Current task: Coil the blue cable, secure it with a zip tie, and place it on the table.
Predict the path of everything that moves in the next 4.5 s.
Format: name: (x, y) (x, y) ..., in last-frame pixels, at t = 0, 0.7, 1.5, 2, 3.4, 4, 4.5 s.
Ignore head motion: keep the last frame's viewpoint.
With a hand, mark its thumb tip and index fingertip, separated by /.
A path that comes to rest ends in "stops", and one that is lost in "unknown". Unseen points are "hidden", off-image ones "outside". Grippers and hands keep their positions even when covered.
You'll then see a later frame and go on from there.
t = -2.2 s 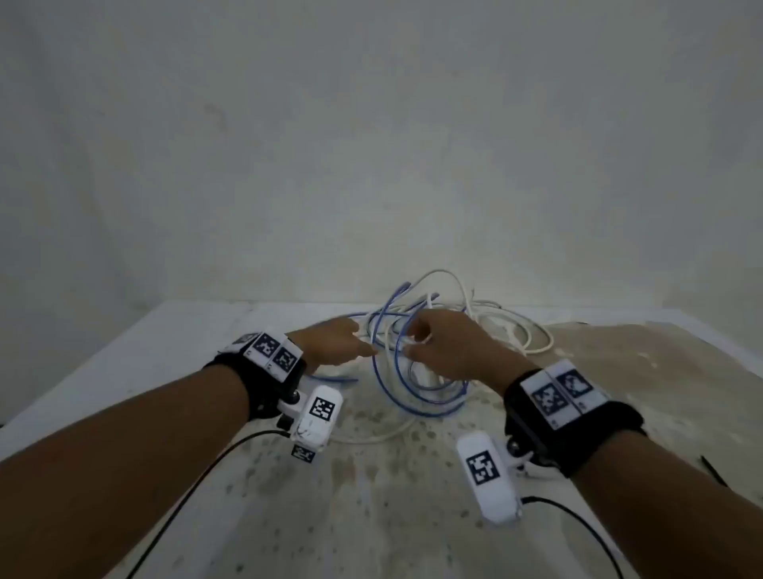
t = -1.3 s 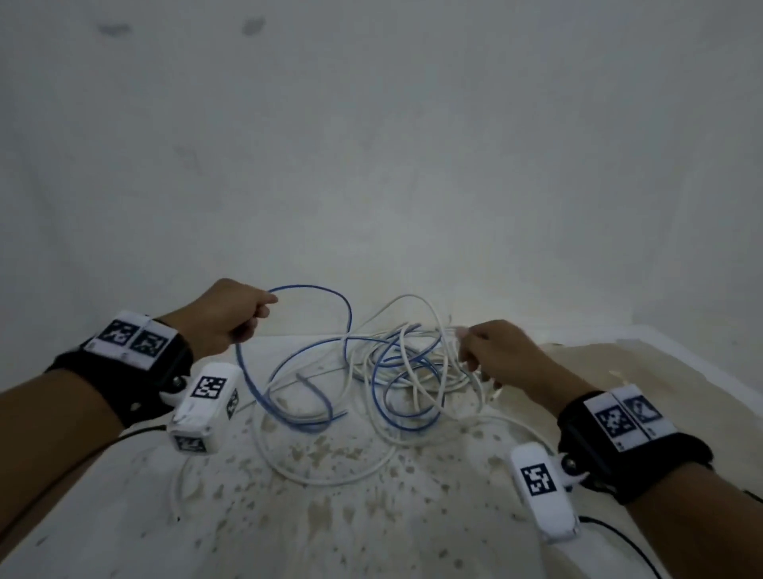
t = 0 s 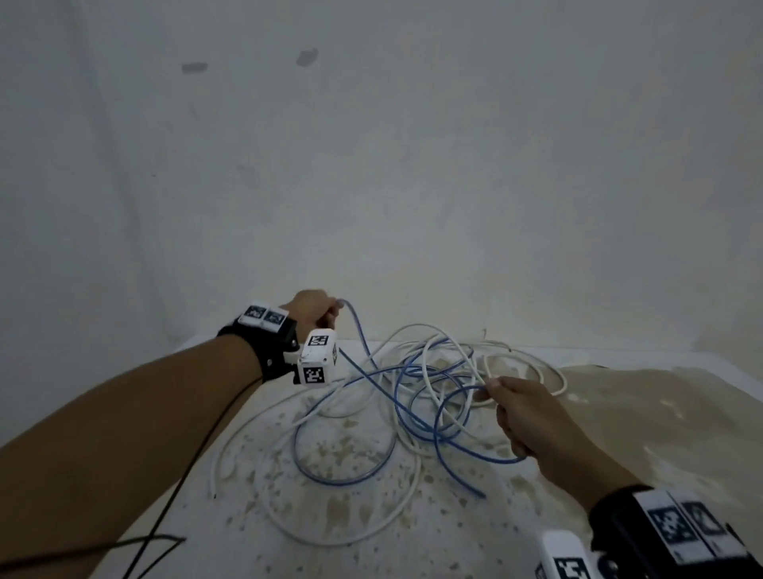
blue cable: (399, 400) (324, 404) (355, 392) (398, 421) (348, 402) (383, 400) (368, 387)
left hand: (328, 304)/(341, 310) (273, 305)/(283, 325) (309, 300)/(318, 291) (370, 433)/(356, 502) (337, 349)/(344, 360) (397, 312)/(391, 338) (368, 318)/(372, 334)
right hand: (493, 377)/(479, 402) (424, 354)/(410, 375) (437, 349)/(410, 365) (440, 349)/(429, 350) (363, 336)/(350, 365) (404, 329)/(389, 351) (389, 315)/(389, 336)

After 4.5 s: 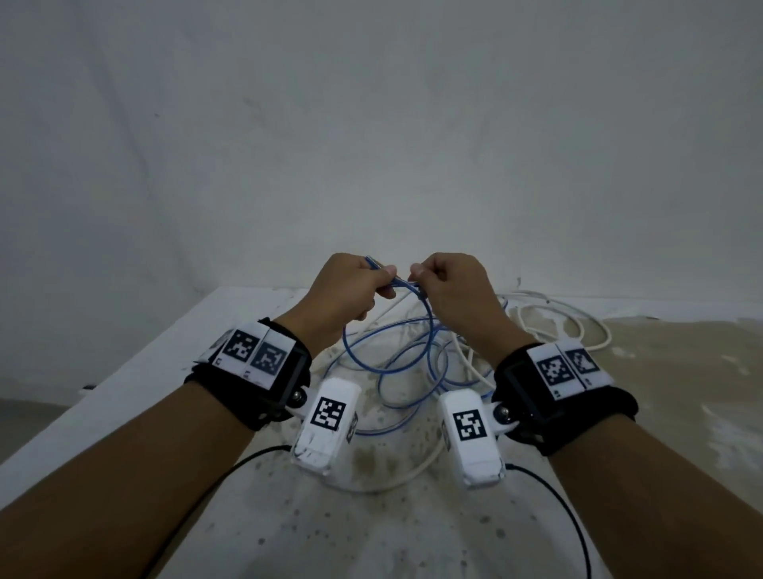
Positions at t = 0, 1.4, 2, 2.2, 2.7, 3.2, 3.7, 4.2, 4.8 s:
blue cable: (391, 340) (378, 328) (415, 257) (399, 258) (372, 272) (358, 271) (347, 281) (348, 297) (349, 316)
left hand: (391, 266)/(396, 284) (346, 248)/(360, 277) (401, 302)/(416, 374) (377, 278)/(407, 290) (359, 280)/(374, 298) (343, 260)/(357, 269) (332, 241)/(346, 252) (335, 247)/(348, 264) (355, 254)/(358, 273)
right hand: (414, 263)/(414, 286) (394, 257)/(383, 280) (448, 208)/(434, 221) (442, 224)/(426, 239) (433, 252)/(419, 266) (411, 274)/(399, 290) (401, 279)/(393, 297) (398, 289)/(384, 306) (395, 295)/(381, 311)

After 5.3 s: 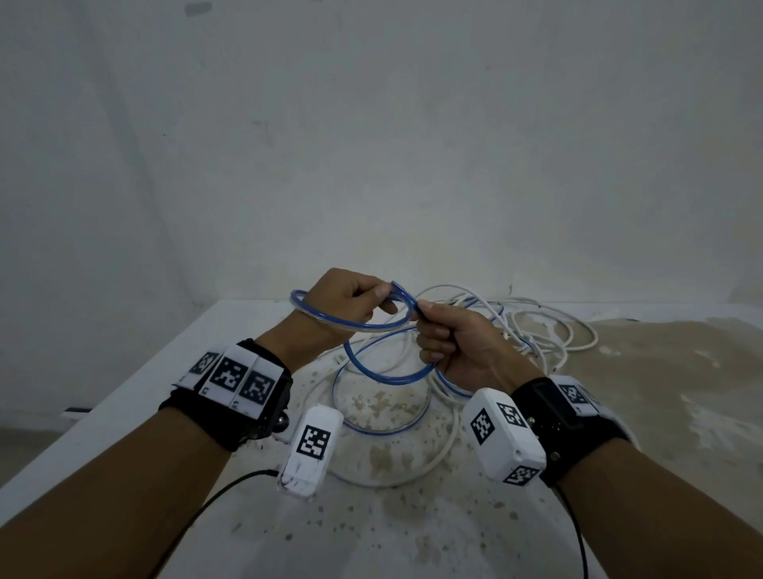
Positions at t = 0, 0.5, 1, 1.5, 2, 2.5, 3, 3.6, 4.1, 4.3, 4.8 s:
blue cable: (374, 327) (374, 327) (379, 322) (399, 304) (388, 301) (369, 303) (365, 315) (363, 327) (365, 328) (364, 335) (365, 337)
left hand: (383, 284)/(396, 296) (388, 283)/(390, 292) (381, 284)/(389, 282) (344, 302)/(353, 308) (346, 278)/(357, 282) (349, 255)/(365, 271) (363, 255)/(376, 261) (375, 272)/(380, 293) (376, 276)/(381, 292) (378, 283)/(383, 300) (374, 288)/(377, 308)
right hand: (420, 303)/(413, 318) (421, 304)/(414, 319) (438, 288)/(427, 300) (466, 278)/(455, 284) (444, 293)/(433, 299) (409, 306)/(393, 316) (406, 313)/(385, 319) (407, 311)/(385, 305) (403, 317)/(392, 308) (404, 322)/(391, 314) (400, 328)/(400, 324)

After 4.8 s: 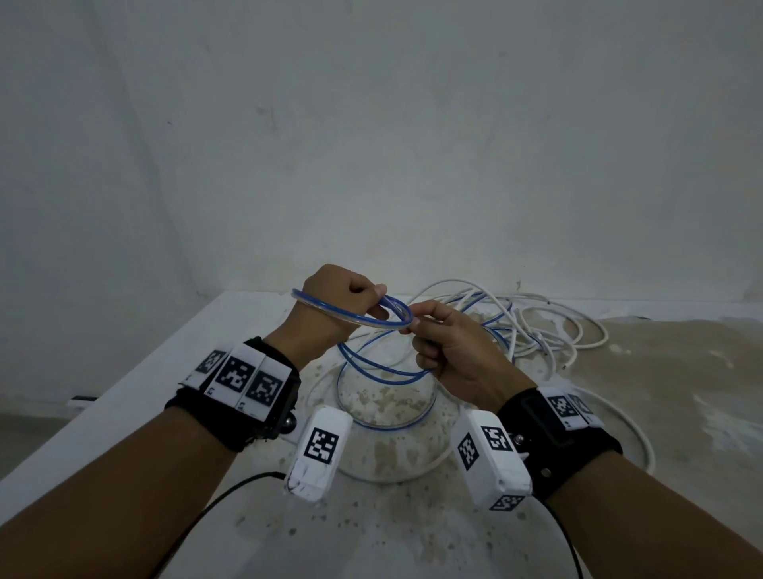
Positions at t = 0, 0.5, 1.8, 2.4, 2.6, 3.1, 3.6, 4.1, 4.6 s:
blue cable: (372, 331) (375, 339) (382, 315) (373, 317) (375, 323) (398, 282) (390, 280) (381, 279) (406, 268)
left hand: (382, 281)/(384, 302) (397, 276)/(394, 294) (359, 233)/(364, 255) (358, 229)/(369, 247) (370, 233)/(379, 252) (354, 257)/(379, 270) (343, 246)/(370, 251) (328, 245)/(359, 250) (370, 239)/(358, 239)
right hand: (408, 323)/(408, 318) (391, 307)/(387, 318) (407, 309)/(412, 283) (412, 295)/(391, 297) (415, 269)/(387, 294) (443, 253)/(429, 273) (419, 260)/(407, 257) (424, 263)/(394, 275) (448, 252)/(429, 261)

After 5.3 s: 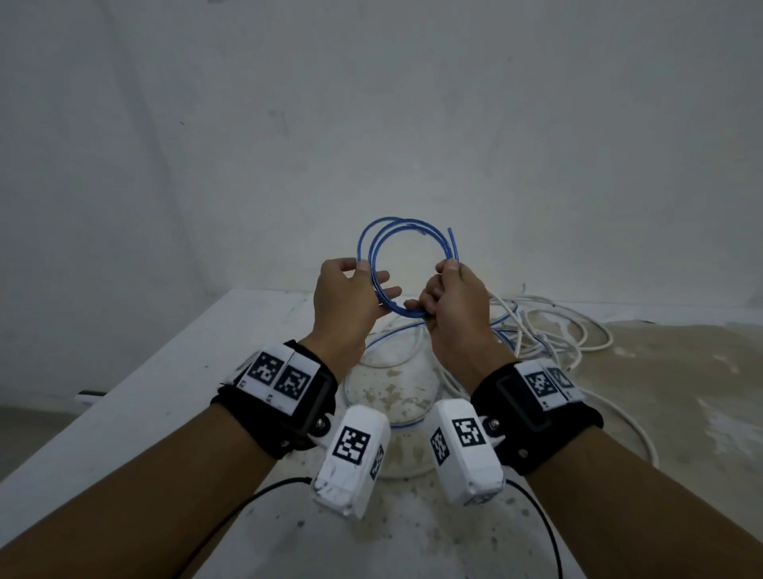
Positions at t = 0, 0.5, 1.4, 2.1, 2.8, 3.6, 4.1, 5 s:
blue cable: (409, 266) (396, 278) (389, 308) (398, 335) (407, 327) (420, 327) (434, 336) (614, 395)
left hand: (360, 261)/(364, 261) (358, 239)/(378, 238) (378, 254)/(392, 259) (398, 281)/(408, 292) (402, 269)/(400, 288) (409, 267)/(409, 281) (433, 278)/(423, 293) (633, 328)/(621, 345)
right hand: (451, 264)/(433, 272) (423, 274)/(409, 289) (428, 280)/(400, 287) (410, 283)/(401, 310) (439, 285)/(430, 291) (446, 275)/(450, 290) (455, 280)/(458, 299) outside

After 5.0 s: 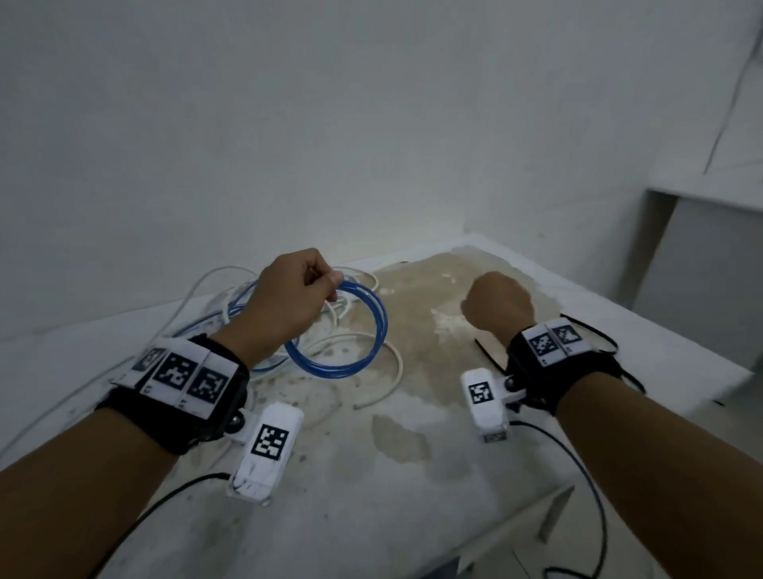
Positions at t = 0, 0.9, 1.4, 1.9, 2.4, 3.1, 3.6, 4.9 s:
blue cable: (339, 330) (355, 337) (297, 355) (277, 358) (218, 392) (214, 381) (211, 368) (190, 364)
black zip tie: hidden (456, 281) (384, 341) (317, 332) (242, 372) (196, 374) (200, 348) (174, 302)
left hand: (338, 270)/(333, 287) (360, 276)/(354, 292) (297, 293)/(294, 308) (280, 294)/(277, 310) (226, 322)/(218, 342) (203, 310)/(202, 317) (193, 297)/(194, 312) (169, 294)/(176, 313)
right hand: (474, 301)/(478, 313) (479, 296)/(480, 287) (399, 355)/(427, 354) (351, 309)/(345, 320) (236, 326)/(238, 326) (184, 311)/(207, 316) (203, 265)/(205, 300) (162, 321)/(162, 313)

